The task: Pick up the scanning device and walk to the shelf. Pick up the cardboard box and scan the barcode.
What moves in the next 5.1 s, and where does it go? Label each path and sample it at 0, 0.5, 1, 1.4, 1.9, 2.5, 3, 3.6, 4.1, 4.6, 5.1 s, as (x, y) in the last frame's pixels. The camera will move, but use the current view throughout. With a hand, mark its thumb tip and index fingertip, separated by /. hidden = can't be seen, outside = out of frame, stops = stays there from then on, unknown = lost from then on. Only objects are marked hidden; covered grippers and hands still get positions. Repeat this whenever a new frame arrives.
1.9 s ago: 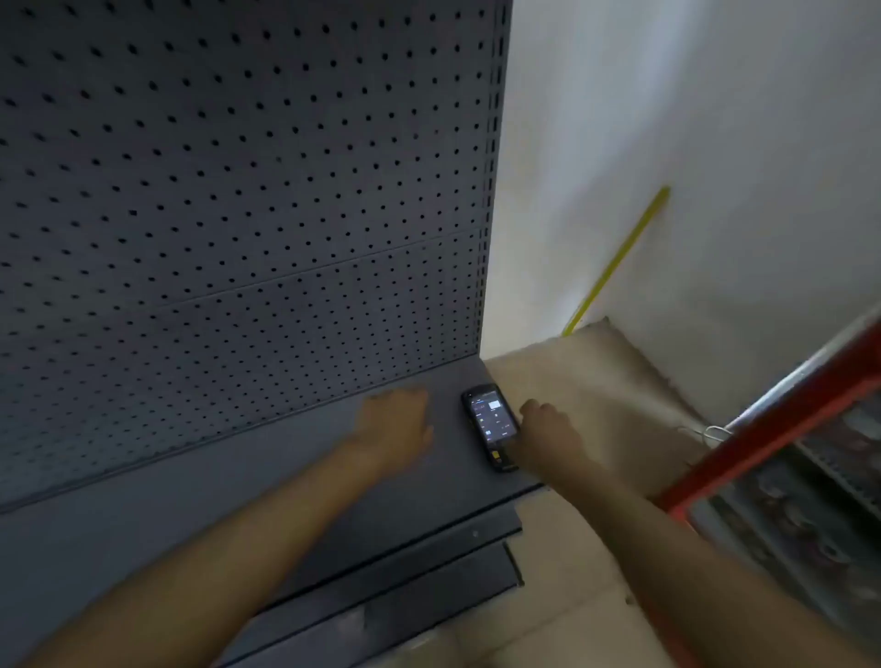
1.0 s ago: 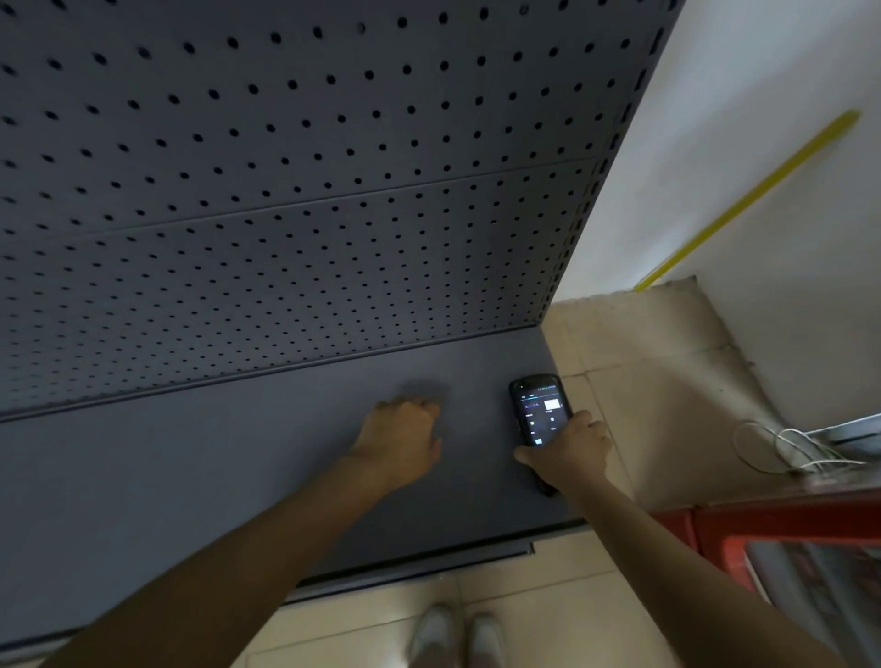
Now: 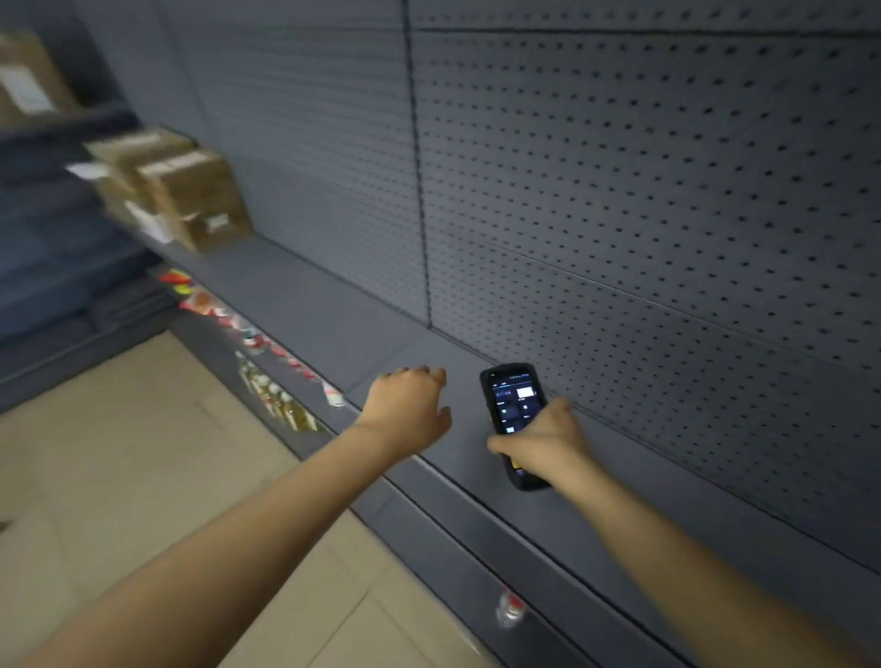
black handheld barcode scanner: (518, 421) (171, 374) (24, 316) outside outside (52, 189) (84, 170) (101, 173) (124, 159) (147, 166) (138, 178)
left hand: (450, 403)/(441, 372) (86, 392)/(81, 374) outside outside outside (10, 183)/(12, 180) (63, 159)/(73, 157) (89, 154)/(100, 155) (120, 156)/(137, 154) (146, 165)/(171, 173) (137, 178)/(148, 183)
right hand: (492, 443)/(536, 419) (119, 400)/(186, 358) outside/(35, 305) outside outside (17, 190)/(58, 184) (60, 169)/(81, 171) (81, 169)/(106, 177) (113, 158)/(127, 163) (132, 163)/(148, 168) (125, 178)/(138, 180)

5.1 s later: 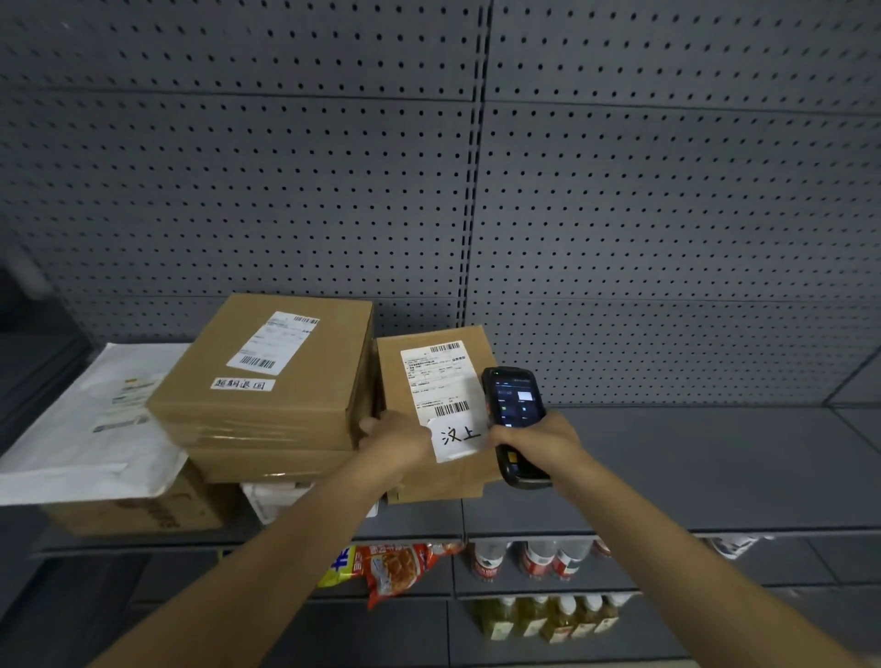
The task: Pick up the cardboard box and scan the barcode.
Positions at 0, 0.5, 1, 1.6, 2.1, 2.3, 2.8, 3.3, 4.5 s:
black handheld barcode scanner: (518, 424) (526, 477) (518, 501) (523, 489) (544, 476) (570, 530) outside outside outside
small cardboard box marked 汶上: (439, 404) (444, 422) (452, 436) (454, 427) (468, 403) (474, 389) (471, 364) (471, 369) (450, 380)
left hand: (422, 427)/(398, 425) (430, 473)/(389, 455) (422, 489)/(419, 477) (420, 481)/(415, 451) (431, 478)/(405, 412) (439, 473)/(412, 390) (434, 470)/(397, 370) (429, 495)/(396, 369) (399, 496)/(376, 373)
right hand: (488, 440)/(502, 430) (487, 495)/(508, 474) (479, 518)/(503, 498) (484, 511)/(517, 478) (526, 506)/(493, 460) (543, 573)/(489, 527) outside/(496, 647) outside outside

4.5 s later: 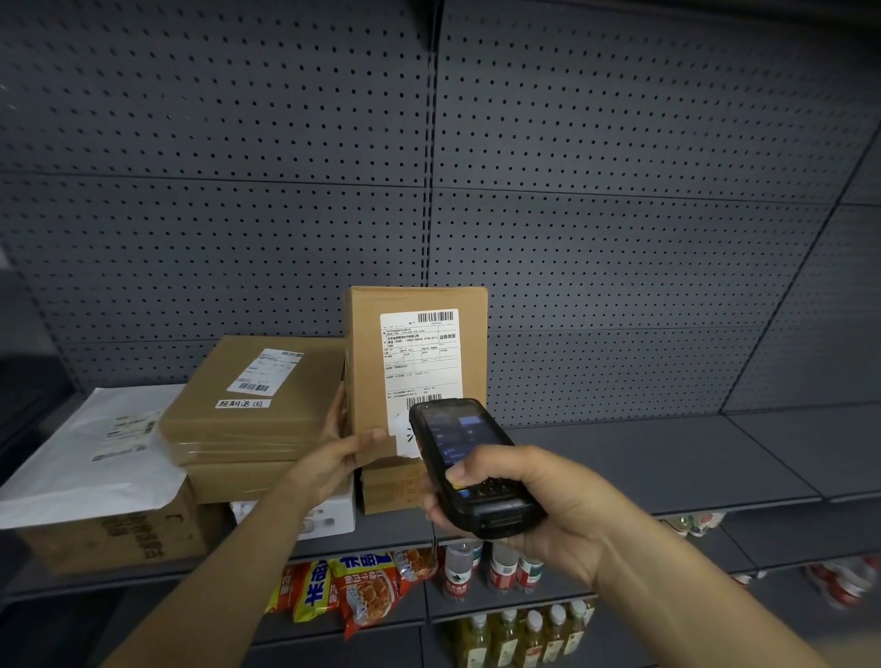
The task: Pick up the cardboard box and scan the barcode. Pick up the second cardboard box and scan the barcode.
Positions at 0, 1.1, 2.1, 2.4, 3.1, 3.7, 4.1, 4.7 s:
black handheld barcode scanner: (472, 464) (479, 458) (658, 394) (648, 385) (591, 386) (469, 414) (457, 434) (496, 468)
small cardboard box marked 汶上: (418, 373) (434, 377) (552, 429) (544, 428) (531, 427) (551, 425) stops
small taped cardboard box marked 济宁: (395, 486) (395, 486) (395, 486) (395, 486) (395, 486) (395, 486) (424, 389) (461, 433)
left hand: (387, 451)/(360, 383) (407, 436)/(385, 396) (563, 426)/(543, 443) (541, 423)/(531, 440) (525, 426)/(517, 444) (413, 445)/(410, 448) (397, 454)/(381, 456) (404, 475)/(391, 489)
right hand: (441, 494)/(425, 479) (450, 488)/(431, 464) (646, 408)/(632, 390) (636, 395)/(624, 382) (580, 396)/(570, 386) (454, 425)/(450, 419) (441, 444)/(451, 433) (481, 479)/(489, 467)

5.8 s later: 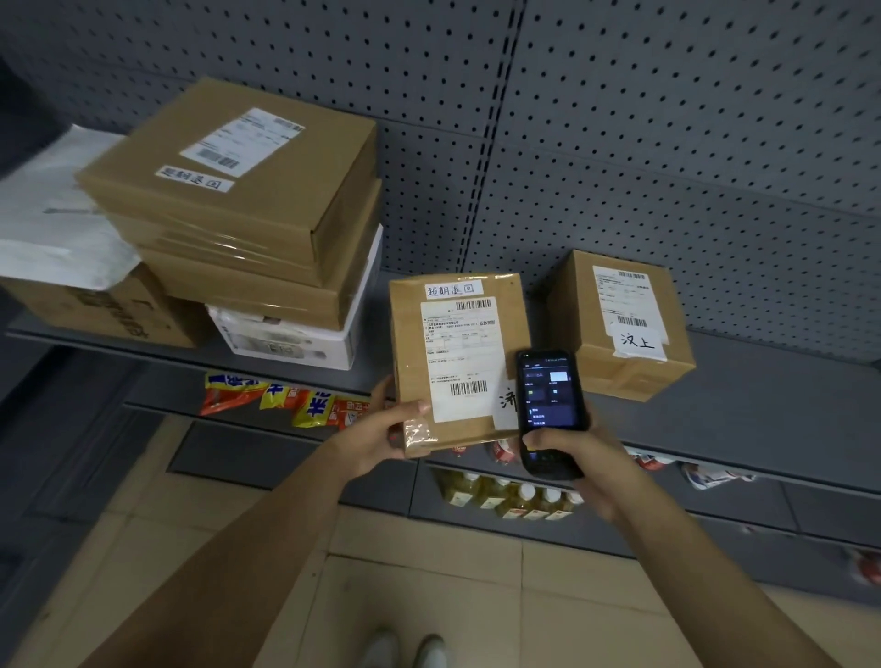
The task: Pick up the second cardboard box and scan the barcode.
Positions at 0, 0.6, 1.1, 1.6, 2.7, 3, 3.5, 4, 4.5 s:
black handheld barcode scanner: (552, 412) (585, 344) (606, 349) (617, 352) (606, 335) (692, 309) (794, 300) (769, 291) (762, 269)
small taped cardboard box marked 济宁: (460, 361) (524, 188) (536, 177) (523, 193) (543, 195) (634, 231) (700, 250) (686, 254) (683, 253)
left hand: (434, 414)/(415, 376) (472, 283)/(420, 183) (481, 272)/(426, 174) (474, 281)/(424, 188) (491, 256)/(450, 204) (569, 257)/(537, 241) (660, 250)/(633, 274) (650, 253)/(635, 286) (647, 245)/(604, 271)
right hand: (519, 446)/(531, 393) (547, 393)/(510, 346) (556, 398)/(521, 346) (566, 401)/(533, 351) (563, 383)/(560, 316) (642, 344)/(668, 280) (761, 312)/(761, 281) (742, 305)/(737, 279) (719, 289)/(754, 251)

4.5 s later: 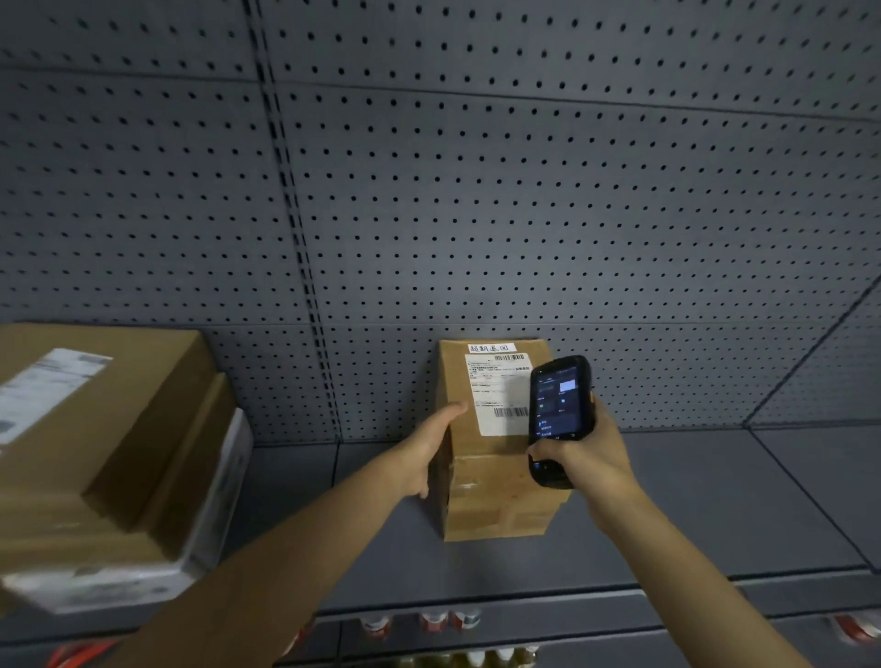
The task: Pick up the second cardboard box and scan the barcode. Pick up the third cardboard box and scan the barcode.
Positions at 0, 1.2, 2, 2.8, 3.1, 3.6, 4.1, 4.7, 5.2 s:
black handheld barcode scanner: (560, 419) (54, 459) (33, 424) hidden hidden hidden hidden hidden hidden
small taped cardboard box marked 济宁: (496, 410) (551, 397) stops
large flat cardboard box with shipping label: (76, 410) (125, 414) (149, 292) (111, 128) (20, 68) outside outside outside outside
left hand: (469, 403)/(452, 422) outside outside outside outside outside outside outside outside
right hand: (527, 448)/(553, 399) (0, 484)/(39, 453) outside/(32, 391) unknown

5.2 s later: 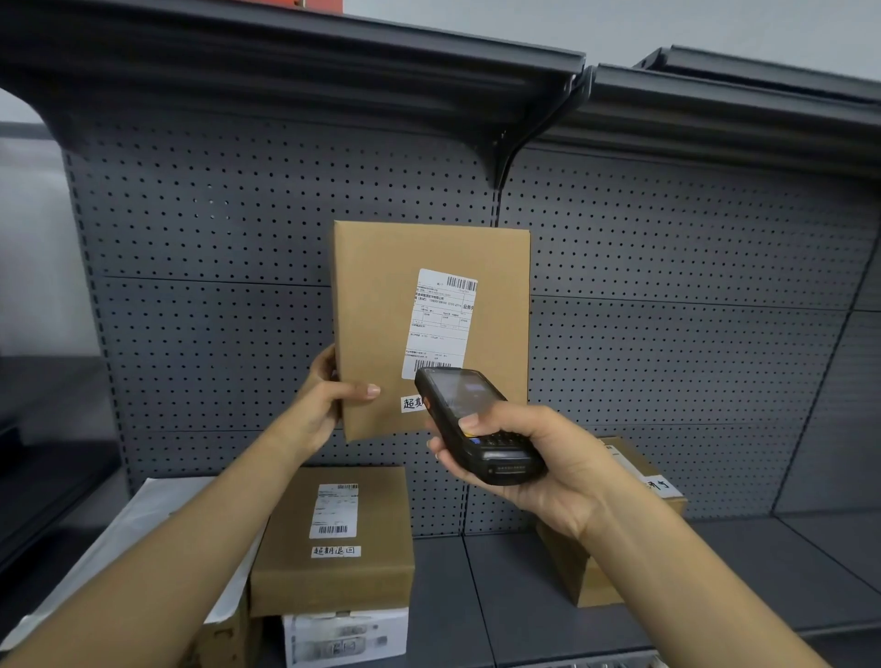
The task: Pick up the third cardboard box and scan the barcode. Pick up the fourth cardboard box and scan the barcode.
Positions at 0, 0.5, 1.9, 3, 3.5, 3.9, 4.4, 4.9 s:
black handheld barcode scanner: (478, 423) (510, 456) (549, 583) (415, 533) (423, 547) (462, 611) outside outside
large flat cardboard box with shipping label: (432, 328) (463, 411) (507, 555) (521, 557) stops
large flat cardboard box with shipping label: (335, 534) (335, 534) (335, 534) (338, 522) (346, 538) (371, 578) (379, 591) (389, 579)
left hand: (377, 397)/(363, 345) (429, 444)/(427, 434) (481, 556)/(480, 563) (320, 529)/(314, 509) (313, 538)/(278, 540) (339, 605)/(306, 605) outside/(339, 642) outside/(325, 624)
right hand: (464, 443)/(436, 429) (487, 472)/(473, 455) (538, 603)/(530, 581) (400, 543)/(399, 529) (403, 562)/(405, 546) (437, 627)/(448, 593) outside outside

